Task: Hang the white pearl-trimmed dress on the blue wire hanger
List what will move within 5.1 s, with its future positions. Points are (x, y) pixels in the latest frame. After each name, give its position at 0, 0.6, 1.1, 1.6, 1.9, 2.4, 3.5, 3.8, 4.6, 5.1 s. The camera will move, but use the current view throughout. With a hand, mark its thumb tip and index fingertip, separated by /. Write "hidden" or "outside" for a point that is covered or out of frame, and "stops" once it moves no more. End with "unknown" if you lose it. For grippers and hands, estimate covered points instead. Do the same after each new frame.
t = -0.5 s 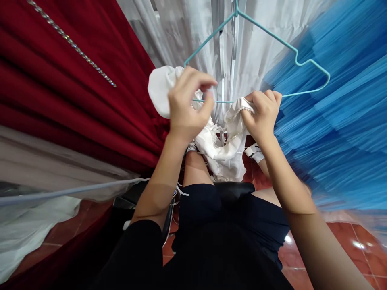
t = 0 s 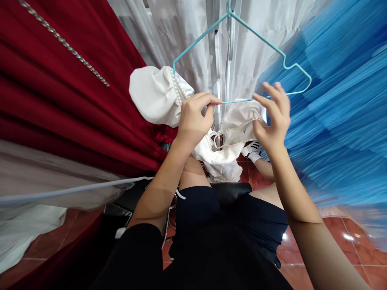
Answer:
white pearl-trimmed dress: (218, 147) (229, 138) (226, 139) (224, 142) (223, 142) (223, 140) (224, 146) (224, 146) (228, 145) (232, 145)
left hand: (213, 104)/(224, 105) (213, 105)/(225, 107) (213, 105)/(223, 108) (213, 106)/(218, 110) (212, 107)/(220, 109) (159, 81)/(167, 62) (208, 108)/(212, 108) (208, 112)/(213, 106) (202, 106)/(208, 107) (204, 107)/(209, 107)
right hand: (257, 114)/(255, 100) (330, 73)/(329, 58) (301, 56)/(291, 48) (218, 94)/(223, 102) (216, 92)/(224, 112) (208, 98)/(228, 115) (215, 100)/(217, 98) (243, 91)/(235, 83) (296, 74)/(280, 71) (319, 91)/(305, 81)

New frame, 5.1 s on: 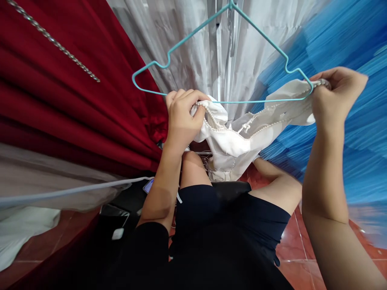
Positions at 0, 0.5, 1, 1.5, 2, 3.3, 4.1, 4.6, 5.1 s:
blue wire hanger: (227, 56) (228, 57) (233, 57) (232, 57) (239, 56) (233, 57) (232, 56) stops
white pearl-trimmed dress: (233, 145) (236, 153) (220, 146) (214, 155) (210, 149) (217, 147) (229, 138) (224, 140) (225, 144)
left hand: (205, 106)/(210, 106) (207, 107)/(214, 106) (207, 114)/(216, 103) unknown
right hand: (322, 91)/(308, 80) (298, 110)/(291, 102) (234, 113)/(231, 105) (238, 105)/(238, 105) (239, 110)/(240, 109) (239, 114)/(230, 104) (338, 73)/(337, 27) (277, 68)/(267, 41) (228, 99)/(230, 109)

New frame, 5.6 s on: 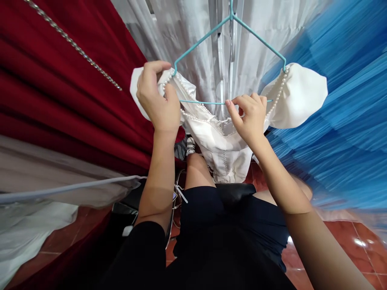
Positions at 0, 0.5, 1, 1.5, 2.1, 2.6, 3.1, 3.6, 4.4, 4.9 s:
white pearl-trimmed dress: (225, 143) (221, 143) (229, 145) (231, 145) (233, 145) (236, 144) (240, 147) (231, 146) (219, 152) (214, 149)
left hand: (163, 85)/(169, 67) (132, 89)/(139, 78) (206, 118)/(215, 113) (219, 111)/(225, 104) (219, 108)/(220, 109) (220, 106)/(220, 109) (222, 106)/(222, 110) (222, 107)/(222, 110) (158, 115)/(155, 107) (132, 91)/(124, 78)
right hand: (228, 100)/(232, 110) (226, 99)/(230, 109) (226, 99)/(229, 108) (229, 99)/(231, 107) (292, 79)/(285, 72) unknown

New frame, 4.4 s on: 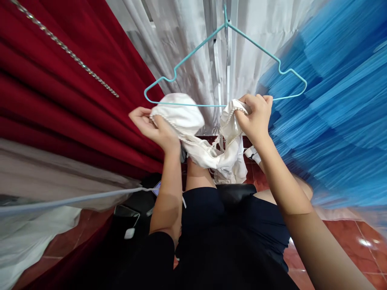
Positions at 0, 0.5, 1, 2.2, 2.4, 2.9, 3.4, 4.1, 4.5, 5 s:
white pearl-trimmed dress: (218, 153) (213, 150) (216, 150) (216, 150) (217, 150) (217, 151) (230, 141) (228, 141) (227, 142) (225, 145)
left hand: (158, 118)/(156, 110) (134, 96)/(126, 84) (161, 77)/(154, 56) (167, 80)/(173, 78) (200, 91)/(207, 92) (216, 104)/(216, 112) (216, 105)/(216, 114) stops
right hand: (238, 107)/(240, 111) (238, 107)/(239, 111) (237, 108)/(238, 112) (238, 109)/(239, 111) (238, 108)/(239, 112) (241, 111)/(237, 106) (328, 88)/(328, 66) unknown

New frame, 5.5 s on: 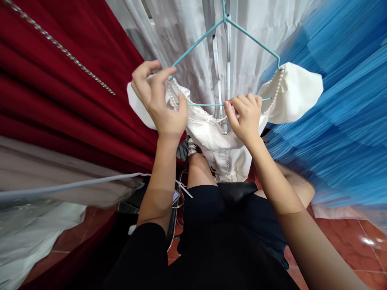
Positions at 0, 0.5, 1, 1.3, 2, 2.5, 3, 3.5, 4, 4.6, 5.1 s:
white pearl-trimmed dress: (224, 143) (219, 137) (225, 143) (227, 146) (232, 145) (236, 145) (238, 145) (222, 146) (224, 146) (204, 148) (199, 146)
left hand: (182, 91)/(178, 76) (135, 82)/(149, 78) (197, 117)/(205, 119) (217, 111)/(222, 108) (217, 109)/(222, 107) (212, 110)/(221, 109) (213, 110)/(221, 108) (213, 111)/(222, 109) (213, 113)/(222, 109) (130, 97)/(125, 91) (112, 79)/(115, 62)
right hand: (226, 103)/(228, 110) (228, 100)/(230, 107) (222, 101)/(223, 108) (221, 106)/(223, 111) (270, 87)/(283, 66) (303, 69)/(294, 71) (315, 100)/(312, 92) (229, 115)/(223, 108) (233, 111)/(227, 106) stops

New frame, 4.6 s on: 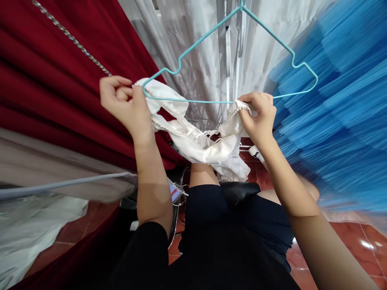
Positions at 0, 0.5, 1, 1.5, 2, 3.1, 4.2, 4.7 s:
white pearl-trimmed dress: (210, 147) (206, 145) (215, 143) (218, 143) (219, 145) (223, 145) (236, 140) (237, 138)
left hand: (136, 92)/(131, 85) (118, 71)/(122, 53) (156, 64)/(162, 44) (159, 62)/(147, 13) (179, 60)/(180, 42) (230, 106)/(238, 108) (223, 106)/(235, 108) (226, 106)/(236, 108)
right hand: (243, 107)/(239, 106) (241, 108)/(238, 107) (243, 108)/(240, 108) (242, 110)/(239, 108) (243, 111)/(240, 108) (242, 115)/(241, 108) (331, 83)/(338, 77) (329, 62)/(335, 51)

